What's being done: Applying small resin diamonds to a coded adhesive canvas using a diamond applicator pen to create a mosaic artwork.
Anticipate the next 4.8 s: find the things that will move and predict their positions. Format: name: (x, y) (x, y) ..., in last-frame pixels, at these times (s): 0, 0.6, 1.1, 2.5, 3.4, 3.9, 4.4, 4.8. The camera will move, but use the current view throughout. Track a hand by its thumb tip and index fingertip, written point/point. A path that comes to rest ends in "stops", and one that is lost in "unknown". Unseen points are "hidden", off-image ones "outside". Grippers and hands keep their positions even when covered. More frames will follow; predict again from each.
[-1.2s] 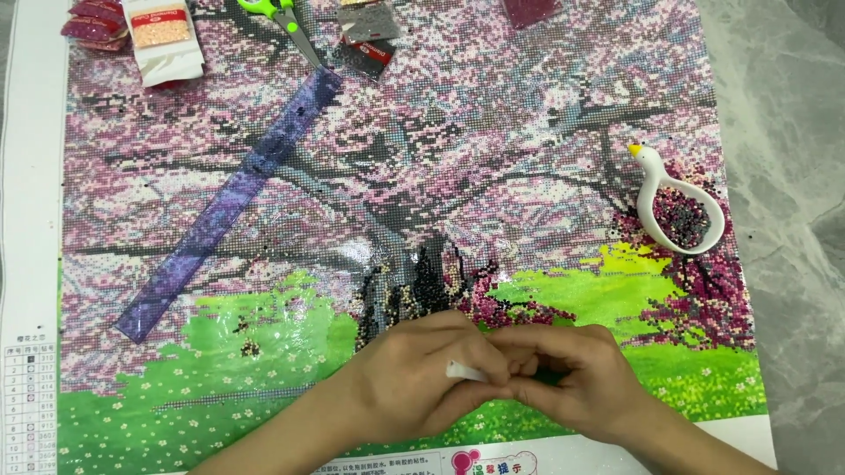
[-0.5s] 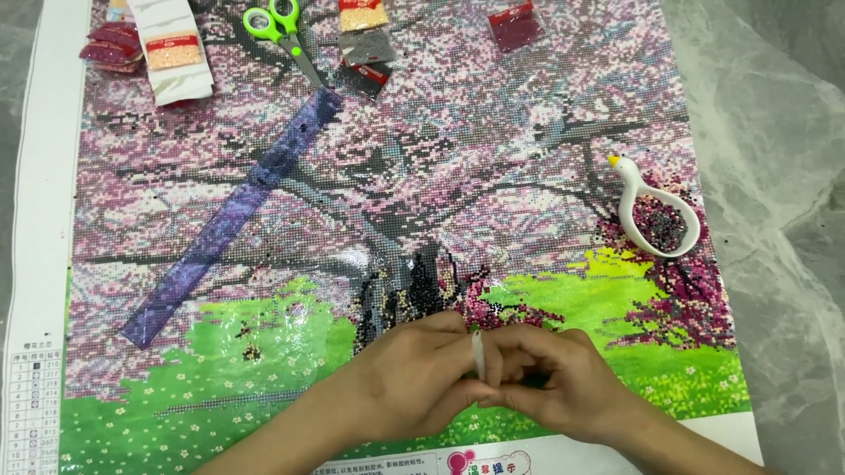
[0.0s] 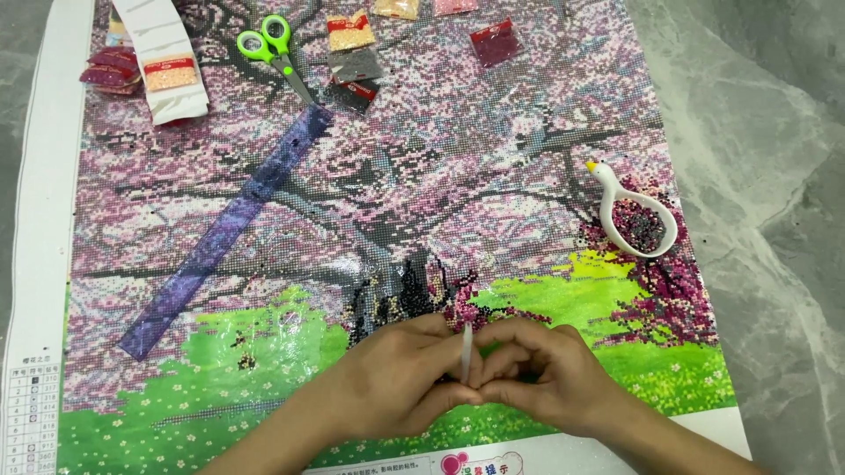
translucent white applicator pen: (466, 356) (430, 336) (434, 346) (439, 338) (429, 367) (427, 381) (429, 353) (429, 364)
small dark red wax piece: hidden hidden hidden (492, 371) (502, 386) (503, 385) (508, 401) (516, 400)
left hand: (477, 395)/(466, 381) (470, 370)/(467, 358) (476, 374)/(470, 363) (482, 380)/(472, 365) (479, 387)/(470, 382) (482, 393)/(476, 391) (481, 383)/(459, 364) (489, 394)/(466, 374)
right hand: (476, 400)/(472, 345) (484, 392)/(474, 329) (487, 390)/(475, 322) (501, 385)/(488, 317) (514, 391)/(504, 333) (513, 394)/(504, 329) (507, 408)/(500, 342) (521, 406)/(518, 341)

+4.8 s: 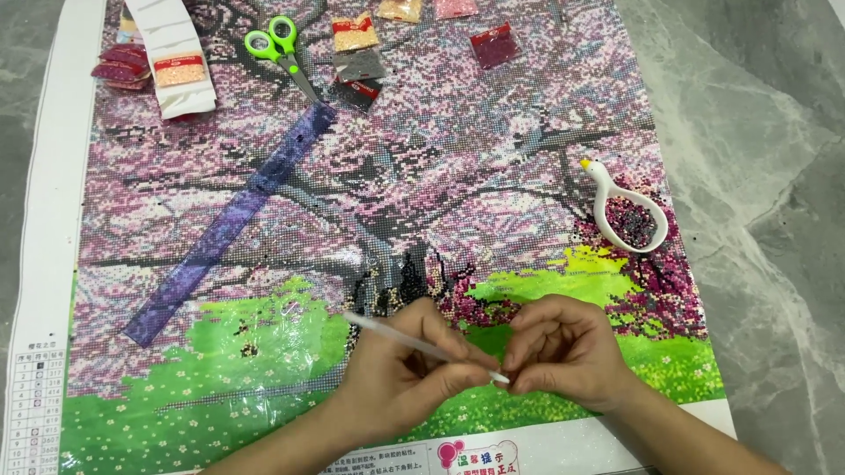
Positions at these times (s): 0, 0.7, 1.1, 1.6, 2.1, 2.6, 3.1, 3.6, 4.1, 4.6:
translucent white applicator pen: (426, 347) (429, 379) (434, 361) (427, 349) (427, 362) (426, 358) (414, 335) (406, 339) (413, 344) (407, 355)
small dark red wax piece: (510, 385) (506, 387) (509, 388) (505, 374) (502, 389) (495, 387) (521, 377) (547, 367) (571, 358) (569, 347)
left hand: (483, 376)/(462, 356) (493, 398)/(477, 384) (493, 384)/(468, 367) (481, 363)/(460, 357) (490, 385)/(464, 372) (487, 373)/(463, 364) (447, 355)/(440, 343) (448, 366)/(436, 352) (454, 371)/(441, 357) (449, 383)/(435, 363)
right hand: (515, 391)/(513, 329) (518, 398)/(515, 333) (516, 403)/(513, 333) (514, 396)/(516, 336) (514, 400)/(514, 339) (505, 390)/(515, 340) (687, 249)/(686, 234) (706, 211)/(699, 202) (568, 350)/(578, 324) (600, 267)/(651, 178)

